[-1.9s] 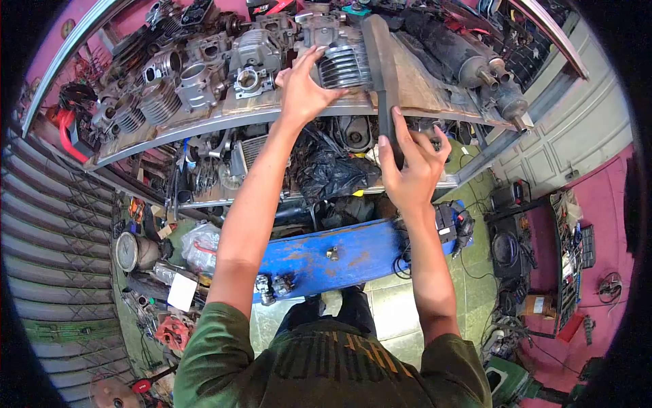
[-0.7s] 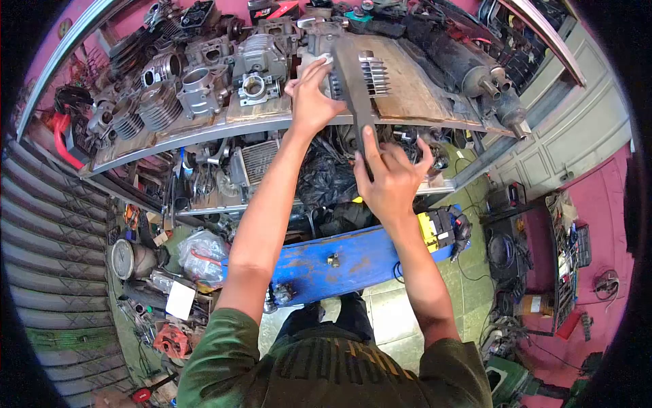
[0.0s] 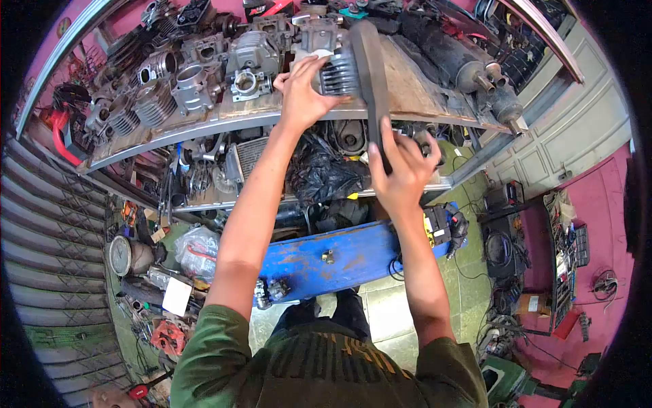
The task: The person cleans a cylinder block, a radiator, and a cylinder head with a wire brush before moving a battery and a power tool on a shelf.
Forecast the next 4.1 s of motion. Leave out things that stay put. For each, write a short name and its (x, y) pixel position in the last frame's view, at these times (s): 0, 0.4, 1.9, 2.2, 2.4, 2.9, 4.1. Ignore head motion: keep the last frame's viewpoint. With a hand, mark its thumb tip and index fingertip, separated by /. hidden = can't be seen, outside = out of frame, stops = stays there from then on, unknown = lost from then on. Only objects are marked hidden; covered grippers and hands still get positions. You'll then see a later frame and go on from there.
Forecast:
wire brush: (374, 90) (390, 94) (411, 101) (406, 132) (400, 120) (376, 98) (391, 90)
finned cylinder block: (341, 74) (350, 78) (361, 76) (362, 95) (359, 85) (331, 75) (337, 63)
left hand: (345, 102)/(327, 60) (349, 105)/(336, 62) (354, 101)/(341, 58) (327, 109)/(349, 79) (323, 99)/(346, 69) (301, 93)/(309, 59) (350, 65)/(327, 43)
right hand: (374, 152)/(383, 123) (384, 150)/(396, 123) (411, 134)/(417, 117) (409, 160)/(412, 142) (401, 146)/(404, 130) (376, 118)/(385, 104) (391, 124)/(397, 107)

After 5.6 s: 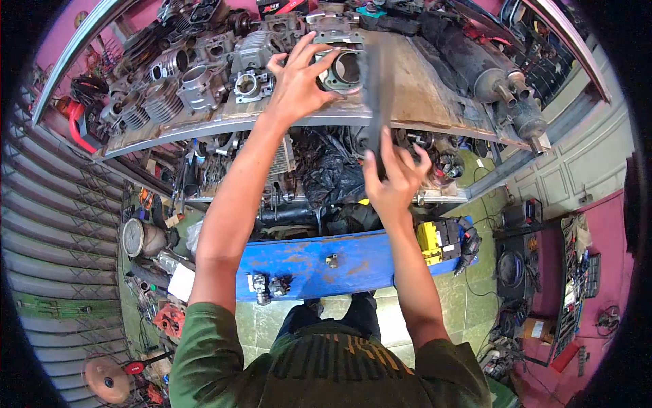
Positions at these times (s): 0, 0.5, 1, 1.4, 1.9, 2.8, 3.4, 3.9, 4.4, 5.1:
wire brush: (381, 102) (359, 135) (372, 119) (375, 103) (381, 83) (360, 149) (398, 137) (413, 79) stops
finned cylinder block: (344, 71) (340, 69) (336, 70) (336, 72) (339, 74) (341, 74) (343, 74) (341, 69) (330, 67) (329, 58)
left hand: (334, 97)/(343, 52) (322, 92)/(337, 51) (329, 96)/(331, 51) (322, 101)/(333, 57) (323, 98)/(335, 58) (330, 100)/(338, 58) (328, 101)/(336, 57) (327, 96)/(333, 50) (324, 83)/(323, 45) (321, 74)/(324, 41)
right hand: (370, 153)/(384, 127) (357, 181)/(365, 157) (365, 170)/(376, 146) (365, 156)/(377, 128) (374, 131)/(386, 103) (351, 190)/(365, 166) (391, 179)/(406, 154) (412, 96)/(417, 79) (340, 80)/(337, 51) (339, 71)/(332, 41)

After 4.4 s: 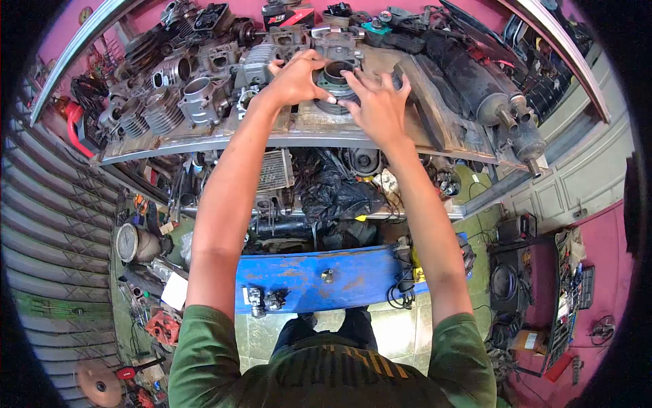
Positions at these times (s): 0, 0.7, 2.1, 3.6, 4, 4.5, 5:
finned cylinder block: (336, 87) (335, 78) (332, 68) stops
silver throttle body: (256, 300) (256, 300) (256, 300) (244, 295) (250, 301) (244, 287) (254, 274)
left hand: (328, 103)/(329, 63) (326, 93)/(330, 59) (318, 234)/(321, 230) (255, 307)/(246, 299) (275, 317)/(262, 316) (258, 305)/(241, 293) (258, 286)/(257, 269)
right hand: (345, 101)/(345, 72) (344, 90)/(338, 59) (328, 234)/(327, 229) (257, 302)/(252, 289) (253, 294)/(248, 295) (260, 293)/(254, 276) (272, 284)/(266, 265)

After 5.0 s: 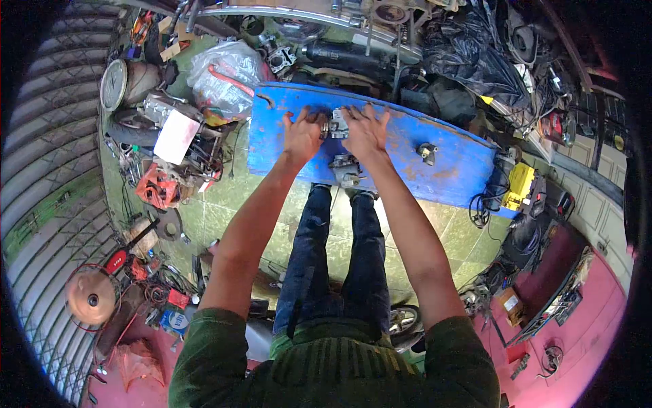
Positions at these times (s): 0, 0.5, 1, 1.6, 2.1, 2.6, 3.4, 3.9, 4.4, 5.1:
silver throttle body: (334, 124) (423, 135) hidden hidden hidden hidden hidden hidden hidden hidden
left hand: (319, 139)/(326, 113) (371, 138)/(390, 106) unknown
right hand: (346, 142)/(344, 109) (418, 152)/(435, 114) unknown

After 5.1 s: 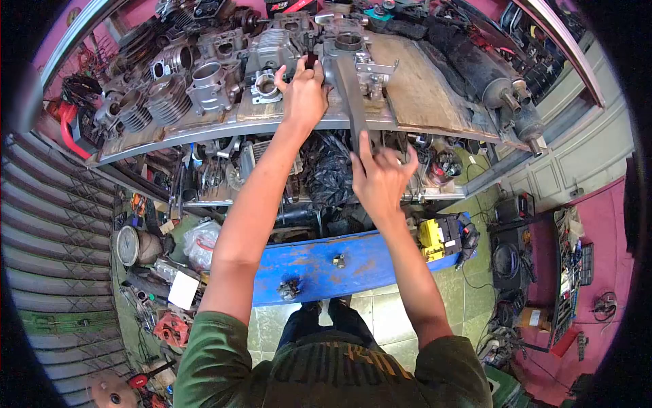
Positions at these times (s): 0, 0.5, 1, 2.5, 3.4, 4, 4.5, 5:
wire brush: (354, 110) (376, 117) (388, 95) (398, 117) (387, 116) (360, 108) (346, 103) (364, 134)
silver throttle body: (357, 81) (346, 74) (346, 74) (355, 76) (345, 92) (356, 88) stops
left hand: (323, 86)/(318, 63) (324, 86)/(318, 63) (323, 87)/(318, 66) (336, 81)/(319, 71) (332, 105)/(328, 83) (338, 105)/(326, 87) (328, 104)/(324, 90) (336, 101)/(325, 87)
right hand: (356, 157)/(362, 132) (373, 161)/(389, 136) (378, 143)/(389, 118) (395, 162)/(405, 142) (387, 167)/(397, 145) (361, 154)/(368, 133) (351, 161)/(356, 139) (363, 176)/(373, 156)

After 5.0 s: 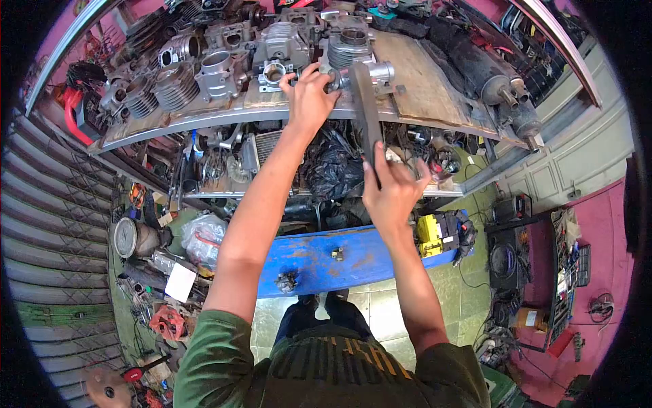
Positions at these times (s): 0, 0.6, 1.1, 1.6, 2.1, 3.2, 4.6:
wire brush: (368, 120) (386, 112) (402, 129) (413, 100) (367, 112) (416, 71) (438, 84)
silver throttle body: (359, 76) (356, 76) (359, 75) (370, 75) (376, 75) (356, 74) (347, 71)
left hand: (341, 91)/(331, 78) (343, 94)/(331, 79) (341, 93)/(329, 79) (341, 88)/(339, 76) (332, 88)/(341, 78) (326, 88)/(324, 72) (331, 123)/(329, 110)
right hand: (366, 162)/(376, 143) (381, 159)/(391, 140) (399, 169)/(413, 152) (409, 140)/(419, 125) (373, 159)/(382, 140) (403, 87)/(413, 64) (376, 135)/(375, 119)

